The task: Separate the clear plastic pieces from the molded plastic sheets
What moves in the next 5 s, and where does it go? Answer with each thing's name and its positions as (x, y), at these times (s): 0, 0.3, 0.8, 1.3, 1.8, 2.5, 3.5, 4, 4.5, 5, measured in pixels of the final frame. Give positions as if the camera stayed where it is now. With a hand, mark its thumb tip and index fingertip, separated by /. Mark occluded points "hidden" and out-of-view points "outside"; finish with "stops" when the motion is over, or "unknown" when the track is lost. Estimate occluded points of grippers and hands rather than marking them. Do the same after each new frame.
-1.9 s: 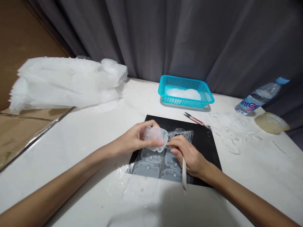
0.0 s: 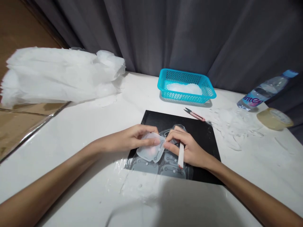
white craft knife: (181, 154) (185, 150) (185, 167) (178, 176) (179, 177) (182, 173) (183, 159) (180, 155) (196, 108) (186, 132)
clear molded plastic sheet: (161, 158) (162, 155) (163, 156) (163, 156) (163, 156) (163, 156) (163, 156) (163, 156) (162, 152) (161, 148)
clear rounded square plastic piece: (151, 148) (132, 134) (153, 145) (160, 145) (160, 146) (162, 144) (161, 137) (161, 132) hidden hidden
left hand: (161, 144)/(155, 149) (146, 136)/(137, 137) (156, 144)/(155, 147) (156, 146)/(163, 147) (156, 147)/(164, 148) (160, 151)/(166, 146) (160, 142)/(163, 139) (161, 139)/(163, 129) (161, 137)/(160, 138) (152, 116)/(150, 120)
right hand: (164, 145)/(167, 148) (172, 138)/(176, 145) (171, 145)/(169, 141) (169, 150)/(168, 149) (170, 151)/(168, 148) (175, 145)/(174, 146) (173, 138)/(169, 137) (172, 135)/(170, 135) (198, 97)/(198, 95) (183, 124)/(185, 127)

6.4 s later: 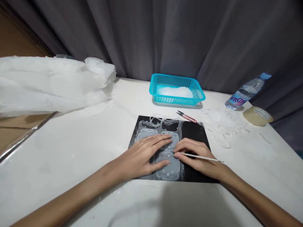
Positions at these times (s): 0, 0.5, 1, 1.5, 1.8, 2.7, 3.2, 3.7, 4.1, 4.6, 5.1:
white craft knife: (198, 156) (195, 160) (195, 163) (194, 165) (197, 168) (198, 163) (195, 165) (198, 171) (191, 169) (192, 168) (215, 115)
clear rounded square plastic piece: (170, 141) (170, 141) (170, 141) (170, 141) (170, 141) (170, 141) (170, 141) (170, 141) (170, 141) (169, 141) (187, 108)
left hand: (168, 163)/(173, 140) (168, 161)/(173, 140) (168, 162)/(172, 141) (169, 161)/(173, 141) (168, 161)/(173, 141) (169, 162)/(174, 141) (169, 162)/(173, 141) (169, 161)/(173, 141) (169, 160)/(169, 130) (170, 155)/(168, 128) (171, 157)/(165, 126)
right hand: (178, 156)/(176, 156) (177, 158)/(173, 157) (177, 160)/(174, 160) (177, 159)/(174, 161) (181, 159)/(178, 163) (177, 159)/(176, 160) (176, 158)/(174, 161) (179, 158)/(176, 161) (174, 157)/(169, 146) (175, 155)/(168, 146) (194, 110)/(191, 112)

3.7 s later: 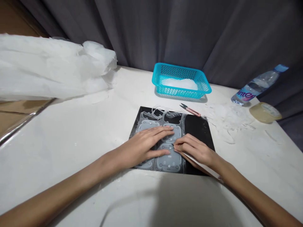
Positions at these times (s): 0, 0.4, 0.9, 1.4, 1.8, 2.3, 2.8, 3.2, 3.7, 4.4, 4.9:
white craft knife: (199, 163) (192, 162) (193, 161) (221, 108) (203, 128) (191, 143) (190, 155) (194, 126) (190, 141) (195, 157) (190, 161)
clear molded plastic sheet: (160, 142) (160, 141) (160, 141) (158, 144) (157, 145) (156, 148) (155, 144) stops
clear rounded square plastic piece: (172, 133) (172, 133) (170, 133) (190, 99) (162, 130) (155, 128) (119, 100) (144, 124) (152, 130) (154, 139) (153, 143)
left hand: (169, 153)/(174, 133) (169, 152)/(171, 121) (171, 147)/(169, 119) (171, 149)/(167, 118) (171, 135)/(166, 114) (163, 120)/(159, 125) (136, 98)/(131, 102) (154, 114)/(152, 118) (153, 115)/(157, 118) (165, 133)/(162, 129) (166, 136)/(162, 133)
right hand: (180, 151)/(176, 153) (174, 149)/(170, 138) (175, 147)/(169, 138) (199, 102)/(195, 104) (179, 126)/(169, 124) (168, 133)/(166, 133) (169, 136)/(169, 142) (184, 115)/(181, 113) (176, 125)/(171, 122) (174, 137)/(169, 136) (173, 141)/(167, 139)

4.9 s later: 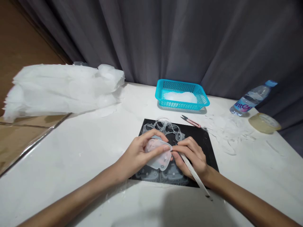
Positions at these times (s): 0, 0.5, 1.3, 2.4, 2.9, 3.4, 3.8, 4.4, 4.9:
white craft knife: (193, 172) (193, 172) (196, 173) (199, 179) (196, 188) (205, 146) (205, 137) (204, 95) (175, 151)
clear rounded square plastic piece: (158, 154) (159, 154) (160, 156) (174, 162) (174, 158) (179, 132) (180, 130) (195, 84) hidden
left hand: (170, 147)/(166, 144) (169, 148)/(166, 146) (170, 148)/(167, 148) (168, 153)/(171, 155) (161, 154)/(176, 155) (166, 167)/(168, 139) (165, 168)/(168, 140) (162, 166)/(166, 134) (151, 158)/(157, 129)
right hand: (176, 152)/(171, 150) (175, 151)/(171, 150) (177, 152)/(172, 152) (178, 156)/(177, 156) (176, 161)/(175, 162) (186, 127)/(185, 131) (188, 124)/(184, 127) (197, 81)/(196, 89) (158, 150)/(158, 149)

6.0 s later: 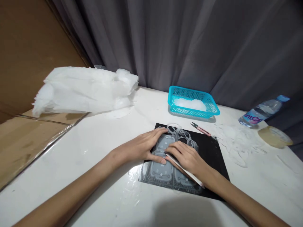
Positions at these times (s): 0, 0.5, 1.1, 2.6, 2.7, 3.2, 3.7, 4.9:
white craft knife: (184, 170) (211, 131) (194, 153) (202, 142) (198, 141) (199, 145) (196, 150) (186, 178)
clear molded plastic sheet: (173, 160) (172, 161) (172, 163) (182, 154) (182, 155) (182, 154) (178, 150) (180, 147)
clear rounded square plastic piece: (165, 144) (179, 126) (165, 133) (162, 144) (163, 143) (165, 143) (182, 92) hidden
left hand: (165, 164)/(170, 131) (166, 164)/(169, 124) (174, 138)/(170, 134) (168, 153)/(163, 148) (169, 150)/(163, 146) (171, 145)/(165, 145) (189, 96)/(185, 90) (166, 154)/(167, 141)
right hand: (166, 159)/(165, 155) (192, 119)/(189, 122) (175, 141)/(173, 142) (187, 130)/(189, 132) (185, 131)/(187, 130) (191, 128)/(190, 123) (188, 130)/(180, 126) (170, 158)/(169, 162)

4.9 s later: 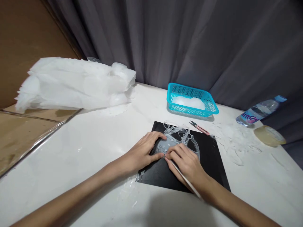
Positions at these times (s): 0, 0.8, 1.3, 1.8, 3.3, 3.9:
white craft knife: (185, 178) (184, 179) (218, 139) (228, 135) (187, 157) (181, 162)
clear molded plastic sheet: (179, 146) (178, 144) (181, 145) (172, 142) (173, 152) (175, 149)
clear rounded square plastic piece: (165, 146) (167, 142) (190, 126) (186, 131) (160, 140) (160, 147)
left hand: (164, 153)/(166, 140) (168, 153)/(162, 157) (159, 157)/(156, 162) (159, 151)/(149, 151) (172, 147)/(165, 138) (171, 143)/(164, 147)
right hand: (169, 158)/(168, 161) (171, 154)/(167, 148) (205, 122)/(198, 126) (196, 127)/(191, 130) (171, 145)/(169, 149) (171, 147)/(173, 152)

